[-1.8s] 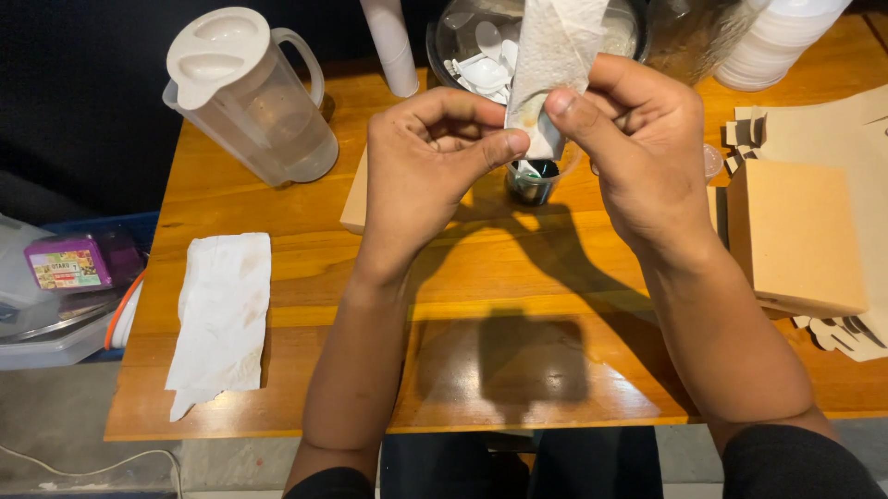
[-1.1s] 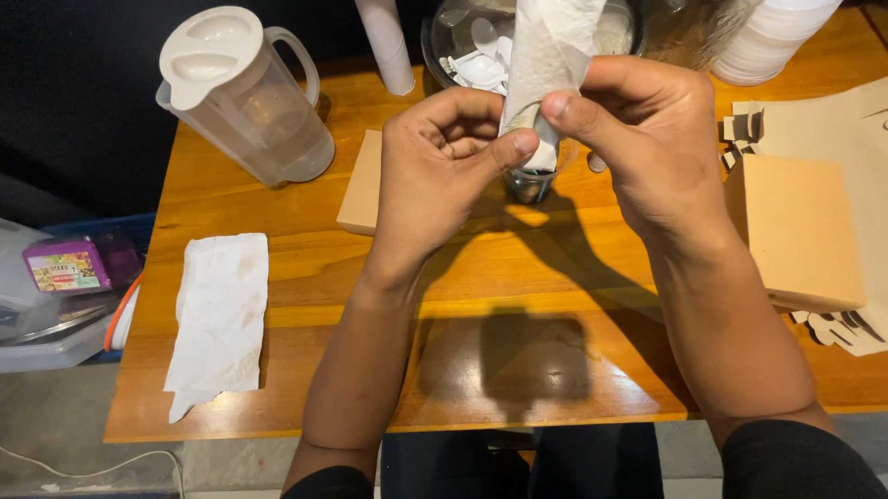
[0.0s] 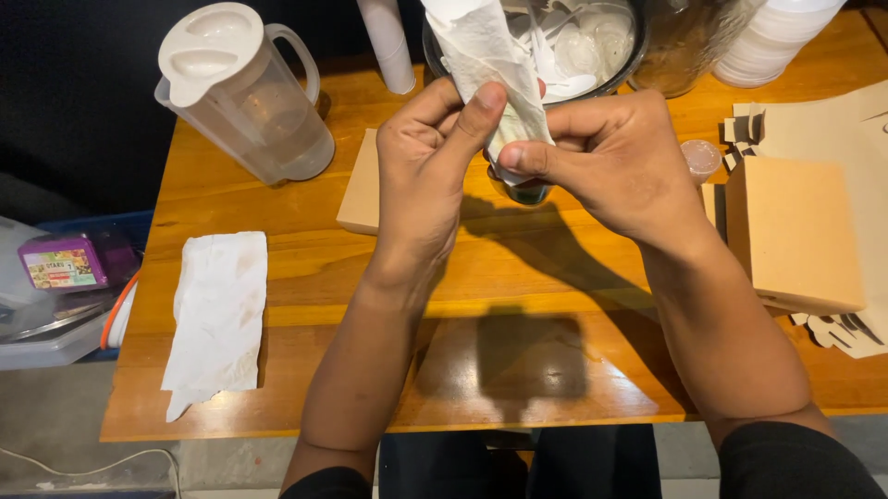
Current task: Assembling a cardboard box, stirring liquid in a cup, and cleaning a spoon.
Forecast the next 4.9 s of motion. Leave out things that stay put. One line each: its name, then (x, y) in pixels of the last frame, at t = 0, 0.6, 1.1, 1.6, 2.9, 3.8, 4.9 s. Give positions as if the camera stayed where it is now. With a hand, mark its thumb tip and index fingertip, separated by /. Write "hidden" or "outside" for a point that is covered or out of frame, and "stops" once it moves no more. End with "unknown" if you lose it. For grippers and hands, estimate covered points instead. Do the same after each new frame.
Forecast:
white spoon wrapped in tissue: (488, 76) (473, 86) (477, 90) (476, 82) (517, 102) (466, 87) (516, 96)
left hand: (491, 86)/(512, 93) (503, 103)/(502, 96) (426, 66)/(449, 147) (515, 115)/(496, 89) (549, 145)/(525, 79) (509, 118)/(478, 71) (530, 143)/(497, 118)
right hand: (503, 153)/(518, 162) (515, 143)/(566, 187) (508, 141)/(571, 188) (513, 134)/(556, 190) (601, 84)/(619, 2) (497, 152)/(544, 193) (542, 114)/(539, 112)

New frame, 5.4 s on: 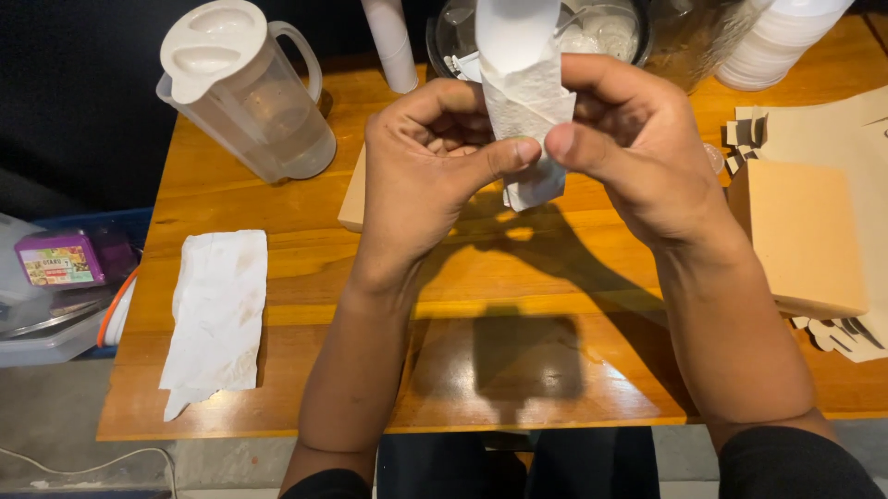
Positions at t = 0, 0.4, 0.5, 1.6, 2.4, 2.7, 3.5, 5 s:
white spoon wrapped in tissue: (524, 94) (496, 105) (493, 108) (430, 175) (605, 41) (552, 31) hidden (510, 80)
small brown cardboard box: (354, 194) (354, 194) (354, 194) (379, 191) (486, 119) (461, 96) (485, 106) (570, 74)
left hand: (540, 150)/(512, 117) (518, 126)/(479, 99) (515, 123)/(479, 91) (421, 244)/(362, 214) (501, 87)/outside (501, 62)/outside (312, 71)/(358, 28) (527, 121)/(498, 63)
right hand: (549, 133)/(534, 88) (515, 182)/(525, 150) (512, 190)/(523, 157) (473, 209)/(458, 190) (603, 93)/(590, 84) (536, 147)/(540, 95) (664, 81)/(633, 58) (533, 137)/(545, 102)

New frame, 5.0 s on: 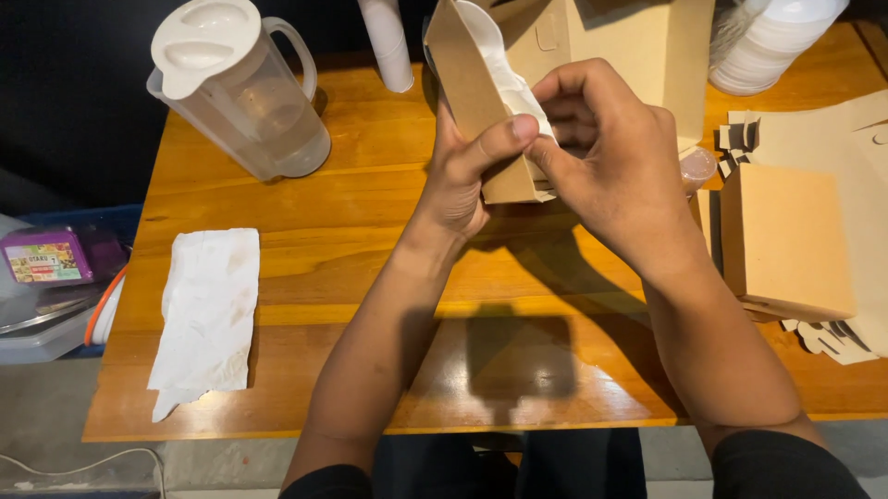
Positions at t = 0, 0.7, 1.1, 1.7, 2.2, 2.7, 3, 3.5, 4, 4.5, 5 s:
white spoon wrapped in tissue: (508, 80) (484, 86) (487, 63) hidden hidden hidden hidden hidden hidden hidden hidden
small brown cardboard box: (569, 76) (532, 78) (518, 81) (455, 90) (504, 177) (486, 250) (495, 264) (493, 270) (483, 273) (369, 216) (360, 223)
clear plastic cup of green liquid: (521, 184) (521, 184) (521, 184) (521, 184) (521, 184) (521, 184) (521, 184) (521, 184) (521, 184) (521, 184) (523, 214)
white plastic stirring spoon: (498, 163) (498, 163) (498, 163) (498, 163) (498, 163) (498, 163) (498, 163) (498, 163) (498, 163) (498, 163) (505, 190)
left hand: (525, 122)/(496, 64) (447, 94)/(444, 32) (412, 98)/(379, 33) (388, 56)/(349, 39) (342, 130)/(385, 166) (492, 299)/(472, 214) (483, 337)/(471, 205) (458, 321)/(469, 211) (478, 310)/(465, 202) (422, 230)/(397, 171) (537, 223)/(506, 159)
right hand: (530, 138)/(543, 104) (755, 0)/outside (613, 78)/outside (535, 163)/(527, 91) (570, 251)/(630, 91) (516, 293)/(524, 192) (498, 307)/(516, 240) (505, 295)/(514, 254) (543, 292)/(522, 201) (584, 172)/(593, 136) (603, 164)/(569, 154)

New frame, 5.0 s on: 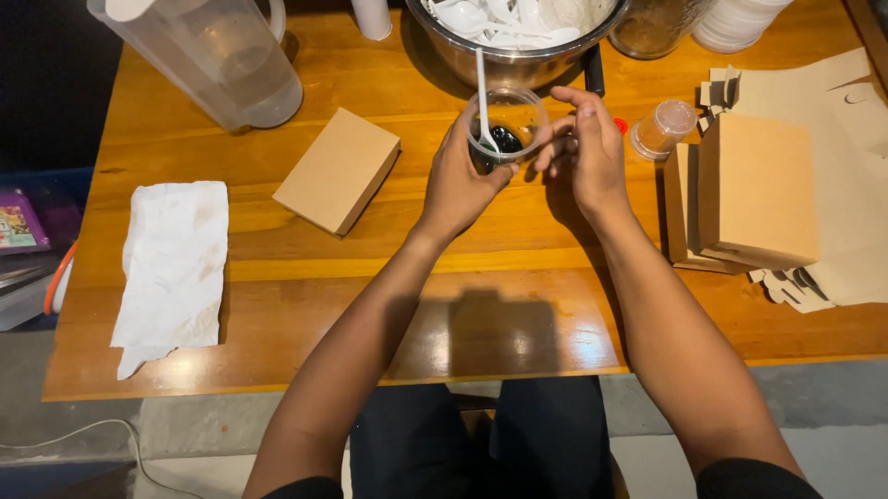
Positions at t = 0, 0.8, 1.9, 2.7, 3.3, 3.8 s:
clear plastic cup of green liquid: (502, 133) (499, 178) stops
white plastic stirring spoon: (483, 104) (510, 173) (516, 172) (505, 169) (514, 167) (497, 165)
left hand: (517, 170)/(487, 101) (494, 221)/(507, 145) (499, 232)/(504, 150) (509, 236)/(505, 154) stops
right hand: (586, 103)/(552, 96) (528, 158)/(531, 147) (542, 155)/(546, 148) (525, 156)/(524, 149) (534, 152)/(533, 143) (522, 151)/(518, 143)

